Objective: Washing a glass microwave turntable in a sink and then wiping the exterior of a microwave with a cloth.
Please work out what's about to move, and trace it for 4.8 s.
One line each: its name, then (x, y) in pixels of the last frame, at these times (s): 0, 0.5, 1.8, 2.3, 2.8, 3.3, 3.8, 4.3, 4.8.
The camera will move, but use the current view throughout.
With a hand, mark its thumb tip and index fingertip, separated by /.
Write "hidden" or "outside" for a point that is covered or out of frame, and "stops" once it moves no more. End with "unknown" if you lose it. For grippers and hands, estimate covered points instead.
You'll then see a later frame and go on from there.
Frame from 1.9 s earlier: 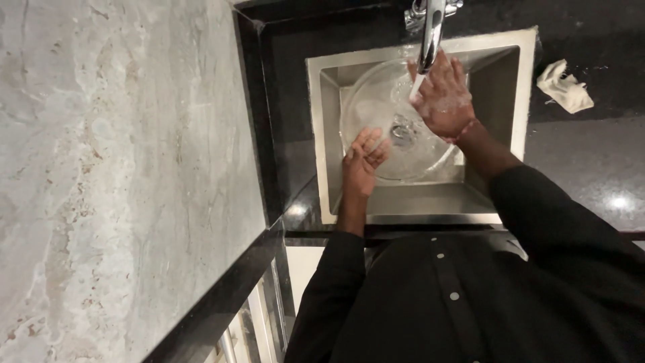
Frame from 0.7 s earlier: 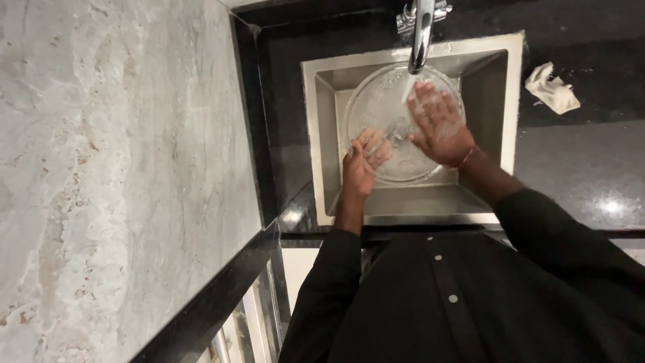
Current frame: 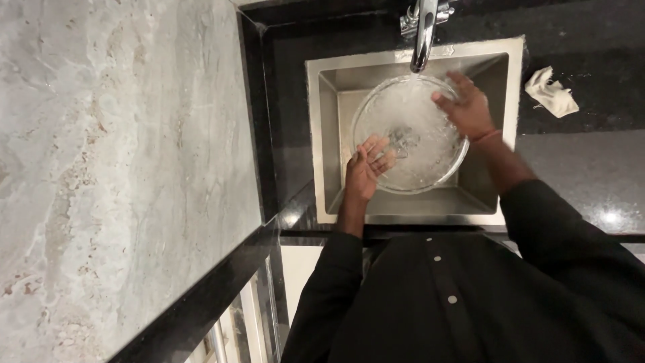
left hand: (357, 147)/(376, 136) (378, 130)/(365, 126) (369, 152)/(378, 141) (366, 152)/(374, 142) (366, 150)/(376, 140) (366, 146)/(376, 136) (366, 143)/(375, 134) (361, 145)/(376, 135) (357, 144)/(373, 134)
right hand: (434, 95)/(445, 74) (450, 116)/(445, 119) (453, 114)/(442, 115) (448, 19)/(449, 5) (450, 10)/(449, 9) (448, 12)/(446, 12) (391, 100)/(393, 64) (394, 113)/(392, 73) (384, 106)/(379, 69)

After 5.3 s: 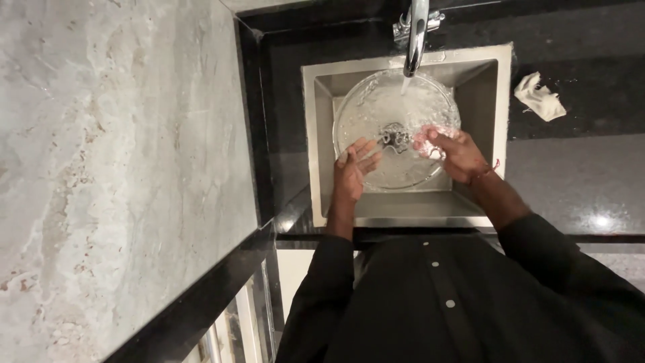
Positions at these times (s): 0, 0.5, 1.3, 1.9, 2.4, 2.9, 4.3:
round glass microwave turntable: (397, 130) (405, 145) (411, 125) (415, 132) (407, 134) (403, 133) (406, 139)
left hand: (350, 150)/(363, 141) (355, 128)/(355, 132) (348, 130)/(368, 117) (358, 135)/(377, 127) (350, 143)/(369, 130) (347, 144)/(366, 131) (348, 148)/(367, 136)
right hand: (433, 133)/(424, 132) (434, 156)/(427, 149) (442, 178)/(422, 153) (379, 150)/(371, 119) (416, 132)/(415, 96) (385, 184)/(370, 158) (447, 117)/(441, 117)

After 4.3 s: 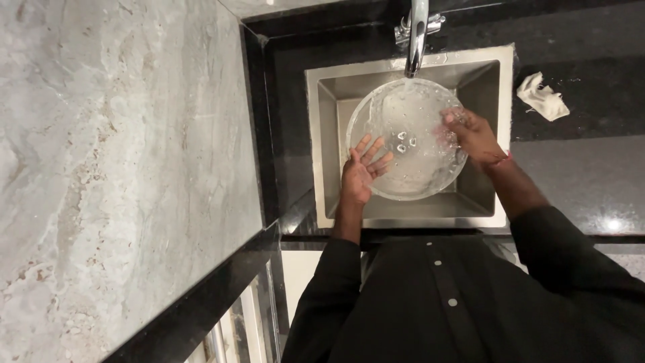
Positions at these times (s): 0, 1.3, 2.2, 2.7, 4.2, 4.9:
left hand: (349, 148)/(368, 136) (407, 121)/(374, 90) (353, 150)/(373, 136) (355, 149)/(377, 139) (349, 151)/(377, 141) (347, 151)/(374, 142)
right hand: (447, 117)/(442, 116) (463, 119)/(449, 123) (433, 112)/(454, 79) (373, 161)/(362, 129) (378, 146)/(372, 110) (458, 110)/(452, 98)

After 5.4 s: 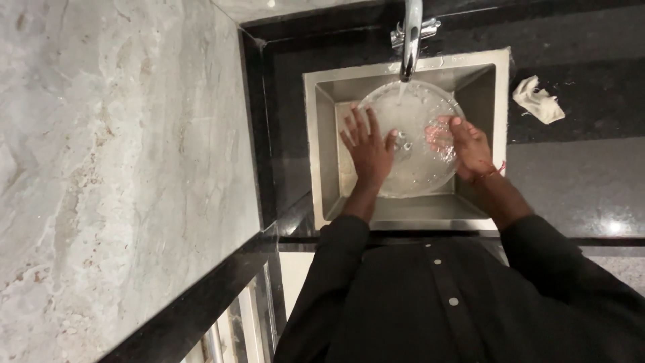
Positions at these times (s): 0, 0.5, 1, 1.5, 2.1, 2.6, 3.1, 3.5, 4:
round glass microwave turntable: (408, 138) (402, 141) (407, 130) (396, 138) (399, 138) (394, 143) (409, 153) (404, 143) (400, 131)
left hand: (395, 130)/(367, 106) (438, 127)/(427, 83) (359, 138)/(369, 128) (346, 154)/(368, 143) (345, 153)/(370, 143) (347, 156)/(366, 147) (384, 182)/(388, 163) (387, 179)/(404, 164) (420, 163)/(407, 116)
right hand: (456, 117)/(440, 119) (453, 122)/(438, 124) (463, 115)/(446, 116) (413, 115)/(433, 80) (384, 180)/(372, 153) (394, 137)/(394, 100) (442, 100)/(425, 109) (444, 117)/(434, 108) (451, 102)/(437, 100)

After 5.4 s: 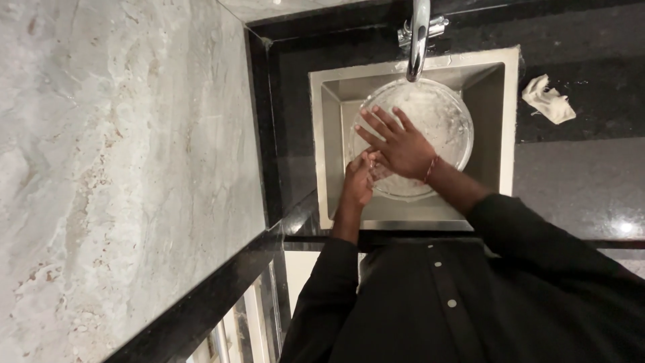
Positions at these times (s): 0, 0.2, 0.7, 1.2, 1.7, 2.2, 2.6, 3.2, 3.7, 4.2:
round glass microwave turntable: (412, 138) (410, 140) (398, 146) (429, 145) (454, 145) (416, 142) (406, 135) (399, 129) (406, 133) (413, 142)
left hand: (365, 154)/(378, 151) (362, 157)/(377, 146) (363, 161)/(371, 153) (397, 177)/(390, 161) (383, 168)/(398, 148) (355, 153)/(373, 139) (352, 151)/(370, 135) (345, 148)/(363, 133) (351, 147)/(369, 134) (358, 152)/(377, 140)
right hand: (369, 154)/(359, 122) (381, 132)/(374, 98) (442, 104)/(435, 120) (510, 80)/(487, 99) (554, 65)/(507, 99) (453, 117)/(443, 93) (423, 109)/(424, 83) (403, 169)/(391, 140) (380, 179)/(368, 153) (390, 150)/(385, 115)

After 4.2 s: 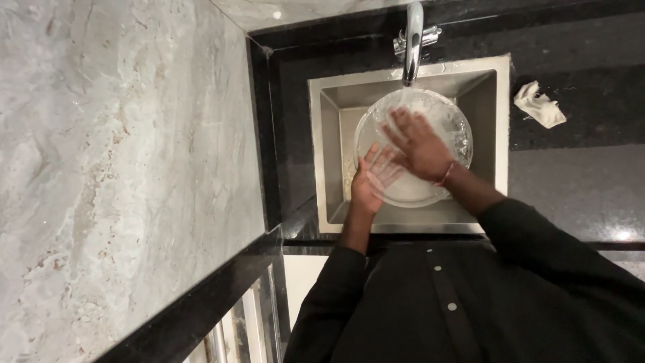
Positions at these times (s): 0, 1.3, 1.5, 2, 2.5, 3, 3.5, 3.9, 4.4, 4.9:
round glass microwave turntable: (413, 147) (408, 142) (405, 143) (405, 137) (410, 144) (408, 146) (403, 140) (416, 143) (410, 142) (404, 136)
left hand: (358, 157)/(377, 145) (394, 131)/(356, 113) (438, 129)/(414, 89) (360, 150)/(374, 139) (355, 157)/(382, 148) (352, 158)/(379, 149) (347, 157)/(373, 147) (356, 156)/(383, 150) (350, 156)/(379, 147) (347, 152)/(375, 142)
right hand: (390, 155)/(386, 120) (460, 115)/(448, 119) (457, 118)/(446, 121) (462, 109)/(450, 112) (381, 143)/(384, 108) (396, 138)/(397, 103) (396, 177)/(383, 147) (379, 155)/(373, 120) (403, 146)/(401, 108) (389, 182)/(375, 155)

